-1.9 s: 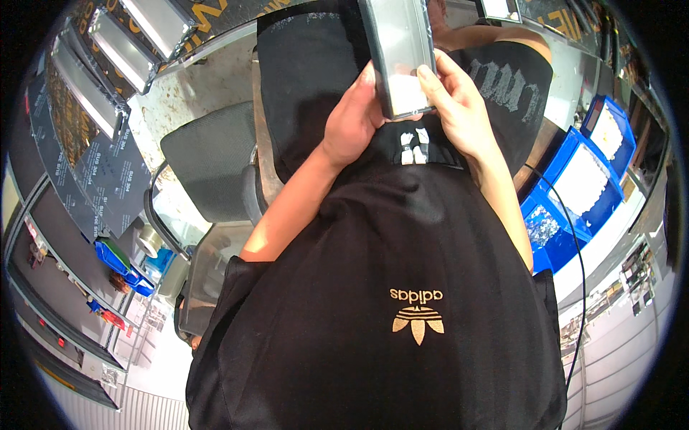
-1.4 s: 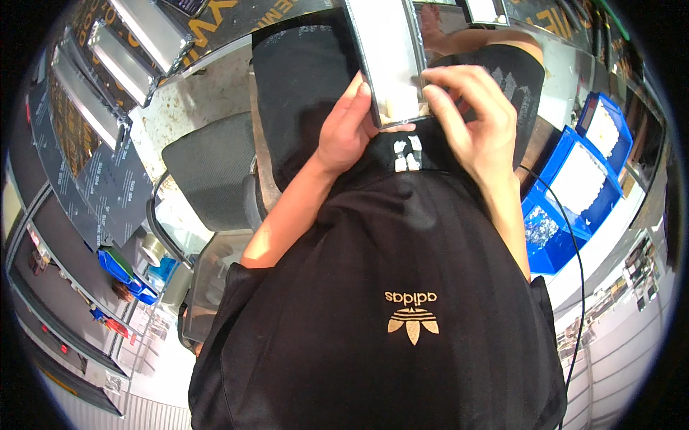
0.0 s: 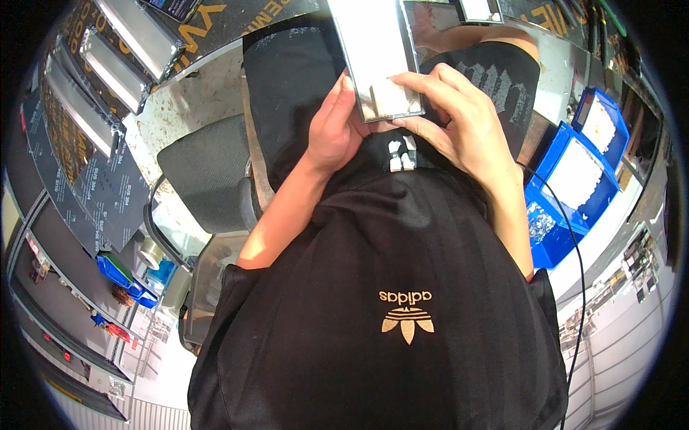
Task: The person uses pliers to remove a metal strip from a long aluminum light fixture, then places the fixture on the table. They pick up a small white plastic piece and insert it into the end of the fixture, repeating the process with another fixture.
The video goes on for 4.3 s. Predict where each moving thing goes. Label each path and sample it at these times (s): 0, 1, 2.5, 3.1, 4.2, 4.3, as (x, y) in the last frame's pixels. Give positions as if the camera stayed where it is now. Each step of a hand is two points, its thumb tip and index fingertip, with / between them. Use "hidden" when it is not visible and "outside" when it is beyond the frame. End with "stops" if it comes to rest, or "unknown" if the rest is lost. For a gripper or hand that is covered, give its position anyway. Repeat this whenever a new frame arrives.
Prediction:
long aluminum light fixture: (372, 43) hidden hidden outside (551, 100) (539, 104)
right hand: (403, 124)/(402, 79) (418, 46)/(411, 44) (406, 51)/(402, 48) (445, 30)/(416, 40) unknown

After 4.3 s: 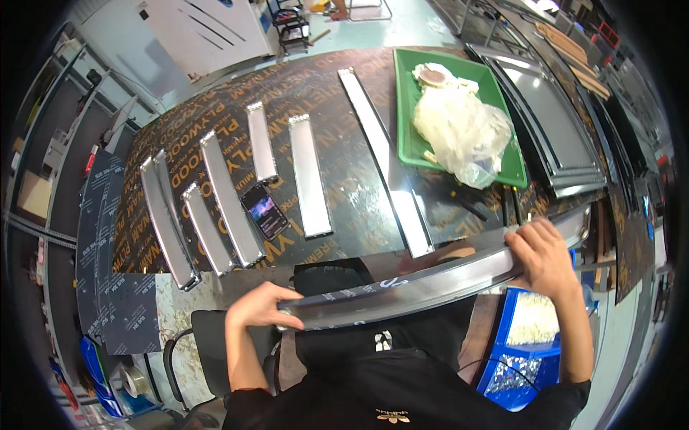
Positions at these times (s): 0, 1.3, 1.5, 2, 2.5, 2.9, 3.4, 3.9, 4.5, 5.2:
long aluminum light fixture: (436, 286) (354, 187) (353, 186) (352, 186) (351, 189) (353, 190) (353, 195) (352, 194) (355, 198) (378, 180)
small white plastic piece: hidden hidden hidden hidden hidden (483, 173) (458, 166) (418, 186) (463, 215) (426, 271)
clear plastic bag of white pieces: (462, 132) (462, 132) (458, 127) (458, 131) (466, 140) (484, 150) (468, 145) (456, 149) (456, 174) (456, 174)
left hand: (301, 321)/(305, 293) (343, 260)/(388, 261) (344, 260)/(384, 261) (346, 260)/(384, 260) (344, 259)/(381, 259) (343, 257)/(382, 260) (345, 258)/(381, 256) (345, 257)/(383, 261) (348, 257)/(385, 261) (317, 195)/(403, 188)
right hand: (507, 275)/(513, 234) (474, 137)/(471, 132) (457, 127)/(460, 120) (447, 119)/(453, 120) (459, 127)/(465, 127) (474, 183)/(479, 193) (463, 177)/(475, 162) (424, 197)/(427, 180) (458, 224)/(470, 211) (427, 270)/(428, 264)

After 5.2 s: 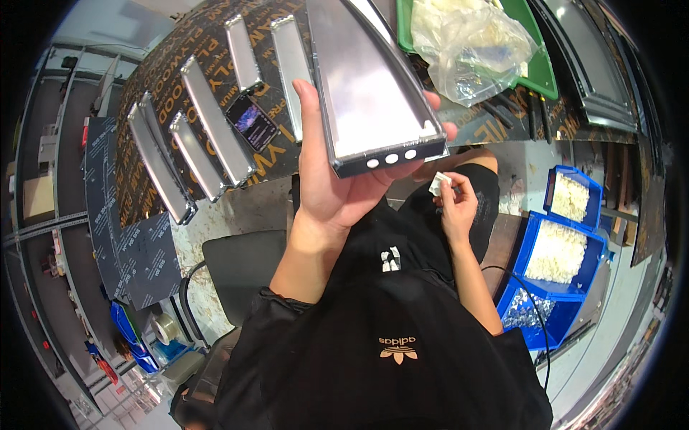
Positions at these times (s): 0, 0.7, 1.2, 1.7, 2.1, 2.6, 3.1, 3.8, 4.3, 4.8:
long aluminum light fixture: (361, 59) (355, 29) (365, 29) (358, 104) (357, 102) (359, 110) stops
small white plastic piece: (440, 184) (435, 186) (432, 188) (453, 182) (430, 176) (409, 178) (406, 181) (408, 176) (414, 175) (411, 181)
left hand: (282, 89)/(396, 67) (277, 39)/(389, 7) (278, 34)/(396, 4) (324, 152)/(390, 143) (348, 169)/(387, 169) (349, 168)/(387, 168) stops
right hand: (442, 182)/(443, 175) (436, 185)/(438, 178) (434, 186)/(436, 180) (454, 192)/(458, 174) (440, 175)/(435, 164) (407, 194)/(412, 175) (402, 197)/(418, 164) (420, 184)/(417, 165) (428, 177)/(419, 161) (424, 188)/(420, 168)

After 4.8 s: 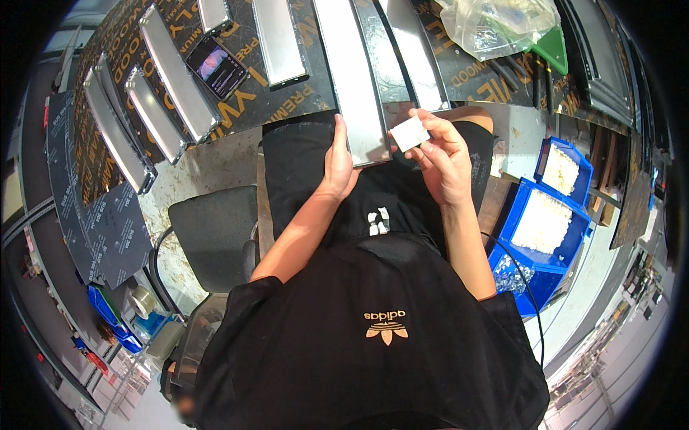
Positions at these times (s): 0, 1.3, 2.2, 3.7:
long aluminum light fixture: (348, 56) (338, 27) (345, 51) (350, 59)
small white plastic piece: (409, 134) (396, 133) (400, 130) (427, 171)
right hand: (423, 145)/(421, 122) (404, 126)/(398, 120) (409, 128)/(406, 121) (431, 171)/(438, 160)

